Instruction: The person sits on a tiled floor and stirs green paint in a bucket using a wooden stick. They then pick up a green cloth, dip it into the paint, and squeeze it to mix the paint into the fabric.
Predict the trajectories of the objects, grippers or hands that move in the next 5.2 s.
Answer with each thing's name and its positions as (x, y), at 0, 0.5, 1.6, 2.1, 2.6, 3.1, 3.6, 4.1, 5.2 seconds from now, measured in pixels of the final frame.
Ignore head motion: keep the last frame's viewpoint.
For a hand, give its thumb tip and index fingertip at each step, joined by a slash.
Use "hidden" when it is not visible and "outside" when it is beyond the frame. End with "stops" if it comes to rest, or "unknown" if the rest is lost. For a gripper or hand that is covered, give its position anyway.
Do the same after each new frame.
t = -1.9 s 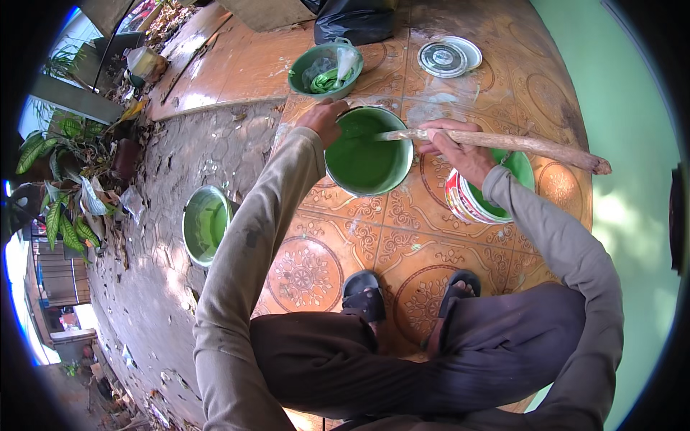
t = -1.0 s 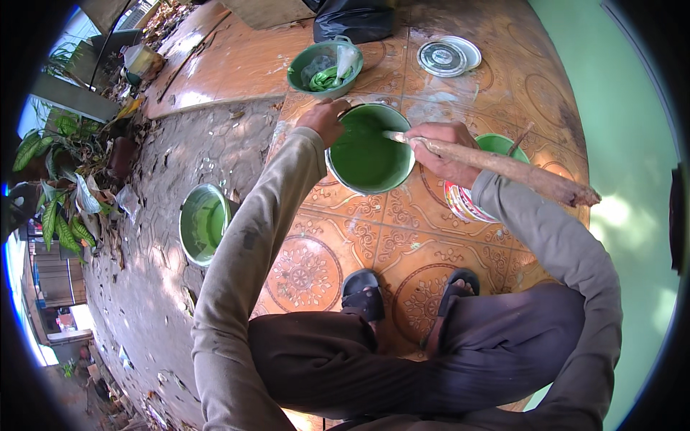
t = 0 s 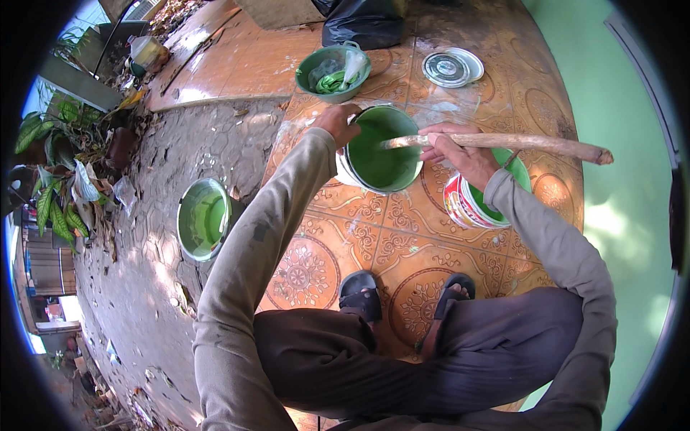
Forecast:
large white paint bucket: (379, 150) (380, 148) (392, 149) (441, 141) (464, 148) (468, 145) (464, 134) (472, 129) (485, 134)
long wooden stick: (496, 140) (494, 144) (506, 122) (563, 143) (575, 165) (574, 177) (576, 187) (573, 199) (564, 220)
left hand: (356, 129)/(361, 114) (356, 127)/(361, 112) (370, 126)/(374, 111) (435, 104)/(438, 88) (485, 119)/(478, 100) (509, 128)/(498, 117) (519, 141)/(511, 129) (526, 151)/(518, 139) (532, 168)/(525, 154)
right hand: (436, 137)/(424, 139) (431, 140)/(425, 141) (452, 128)/(444, 129) (535, 133)/(514, 132) (557, 151)/(535, 146) (563, 159)/(541, 153) (566, 170)/(547, 166) (563, 182)/(543, 173) (557, 201)/(537, 187)

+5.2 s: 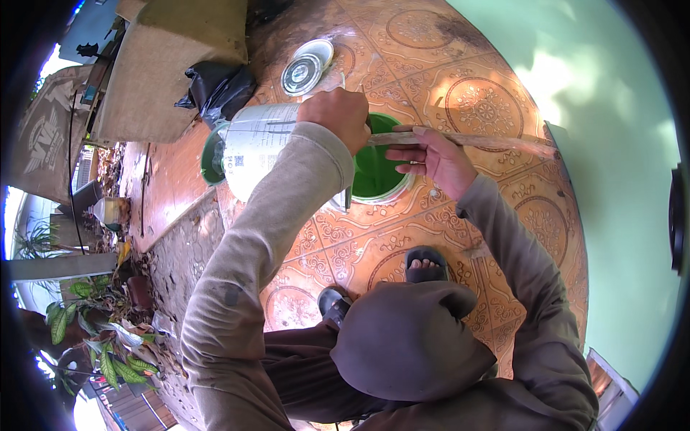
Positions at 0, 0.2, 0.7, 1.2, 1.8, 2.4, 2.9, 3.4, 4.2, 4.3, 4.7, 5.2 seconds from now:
large white paint bucket: (280, 153) (283, 152) (292, 145) (294, 143) stops
left hand: (358, 130)/(346, 121) (358, 128)/(346, 120) (371, 123)/(364, 113) (374, 120)/(366, 109) stops

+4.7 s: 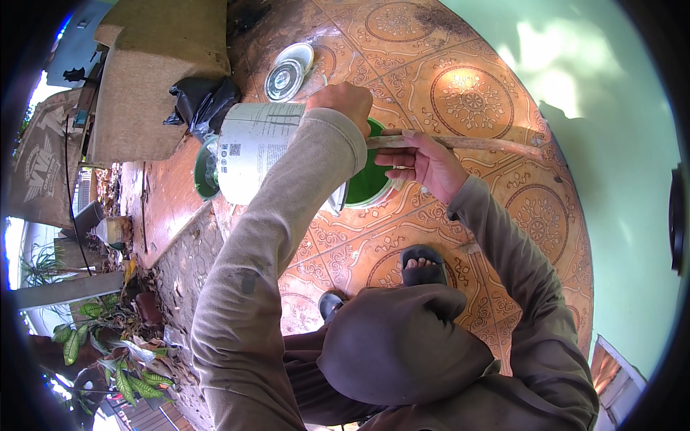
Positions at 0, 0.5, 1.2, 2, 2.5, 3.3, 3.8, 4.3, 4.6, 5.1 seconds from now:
large white paint bucket: (276, 154) (275, 154) (285, 163) (268, 189) (272, 209) (271, 215) (275, 208) (283, 205) stops
long wooden stick: (447, 141) (447, 141) (430, 138) (371, 148) (303, 191) (313, 243) (300, 229) (320, 239) (324, 240) (317, 220)
left hand: (355, 127)/(347, 116) (355, 128)/(348, 116) (292, 126)/(282, 107) (226, 195)/(221, 179) (254, 234)/(243, 233) (270, 241)/(264, 246) (276, 236)/(272, 242) (283, 233)/(278, 240) (285, 233)/(280, 240) (286, 232)/(286, 240)
right hand: (413, 130)/(385, 136) (413, 130)/(385, 135) (392, 136)/(372, 139) (357, 150)/(342, 142) (282, 203)/(268, 192) (287, 232)/(270, 228) (277, 230)/(260, 225) (289, 231)/(277, 223) (294, 234)/(280, 228) (286, 215)/(278, 211)

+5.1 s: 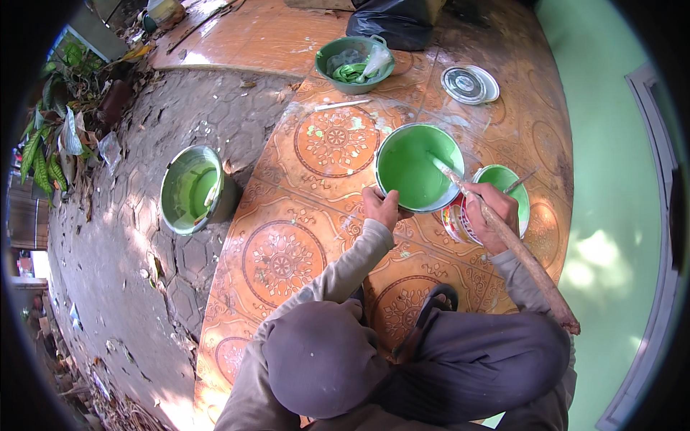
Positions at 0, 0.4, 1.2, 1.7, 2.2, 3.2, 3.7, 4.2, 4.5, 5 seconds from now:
large white paint bucket: (419, 168) (407, 172) (406, 171) (406, 174) (408, 176) (410, 177) (407, 178) stops
long wooden stick: (505, 232) (504, 208) (496, 204) (509, 204) (515, 189) (529, 183) (514, 183) (489, 224) (498, 228) (494, 222)
left hand: (397, 188)/(383, 192) (394, 198)/(383, 203) (373, 144)/(371, 141) (374, 145)/(373, 142) (377, 147)/(378, 141) (378, 144)/(377, 141) (371, 170)/(364, 168) (372, 155)/(370, 148) stops
right hand: (474, 197)/(471, 187) (464, 191)/(462, 181) (461, 187)/(455, 178) (470, 181)/(465, 178) (467, 168)/(463, 169) (467, 175)/(468, 181) (465, 169)/(457, 164) (452, 203)/(441, 192) (458, 203)/(448, 192) (449, 197)/(439, 188)

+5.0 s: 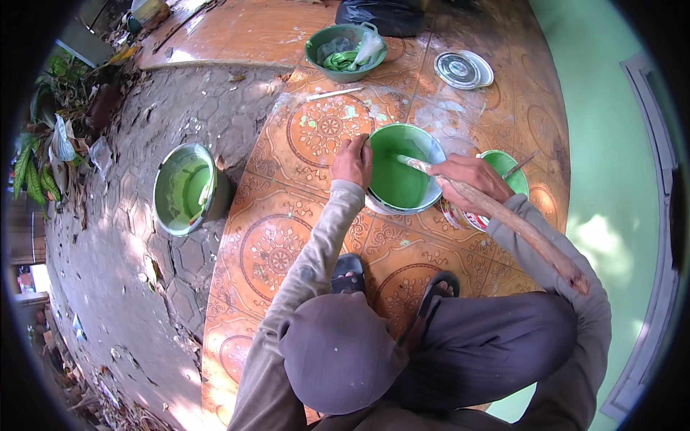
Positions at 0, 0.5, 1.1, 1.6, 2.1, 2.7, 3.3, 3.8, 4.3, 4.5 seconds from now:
large white paint bucket: (403, 169) (406, 168) (404, 170) (400, 167) (393, 141) (397, 142) (394, 150) stops
long wooden stick: (496, 209) (517, 207) (515, 203) (502, 204) (502, 141) (494, 194) (470, 206) stops
green paint-soaked cloth with a translucent white end: (350, 56) (350, 56) (350, 56) (350, 56) (350, 56) (350, 56) (350, 56) (364, 49) (350, 40) (350, 23)
left hand: (368, 144)/(366, 138) (369, 144)/(367, 139) (369, 144)/(367, 140) (364, 148)/(361, 144) (354, 128)/(351, 127) (357, 134)/(351, 131) (334, 110)/(332, 110) (358, 66)/(351, 54) (345, 32)/(344, 31) (344, 7)/(347, 6)
right hand: (450, 184)/(439, 175) (462, 186)/(458, 183) (455, 182)/(451, 178) (451, 182)/(443, 175) (459, 133)/(450, 136) (454, 180)/(439, 170) (439, 207)/(441, 181) (428, 274)/(420, 267) (434, 271)/(423, 267) (425, 272)/(416, 264)

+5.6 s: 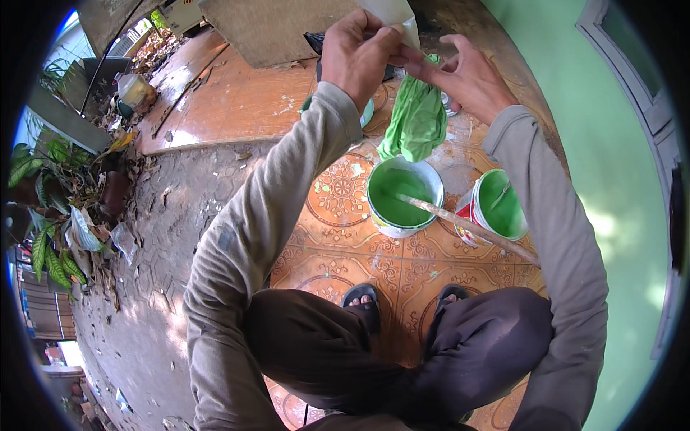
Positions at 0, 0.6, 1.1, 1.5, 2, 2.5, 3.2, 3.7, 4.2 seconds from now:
green paint-soaked cloth with a translucent white end: (414, 102) (431, 137) (434, 150) (429, 164) (430, 169) (424, 185) (426, 189) stops
left hand: (396, 29)/(400, 32) (395, 221)/(390, 213) (426, 163)/(416, 141) (414, 161)/(411, 154) (448, 192)/(466, 191) (432, 185)/(450, 178) (439, 190)/(451, 181) (432, 192)/(444, 192) (444, 193)/(451, 192)
right hand: (412, 71)/(440, 47) (439, 114)/(441, 99) (444, 129)/(443, 109) (430, 135)/(437, 123) (436, 144)/(446, 143) (446, 177)/(455, 169) (448, 176)/(454, 180) (448, 180)/(454, 181) (457, 163)/(465, 166)

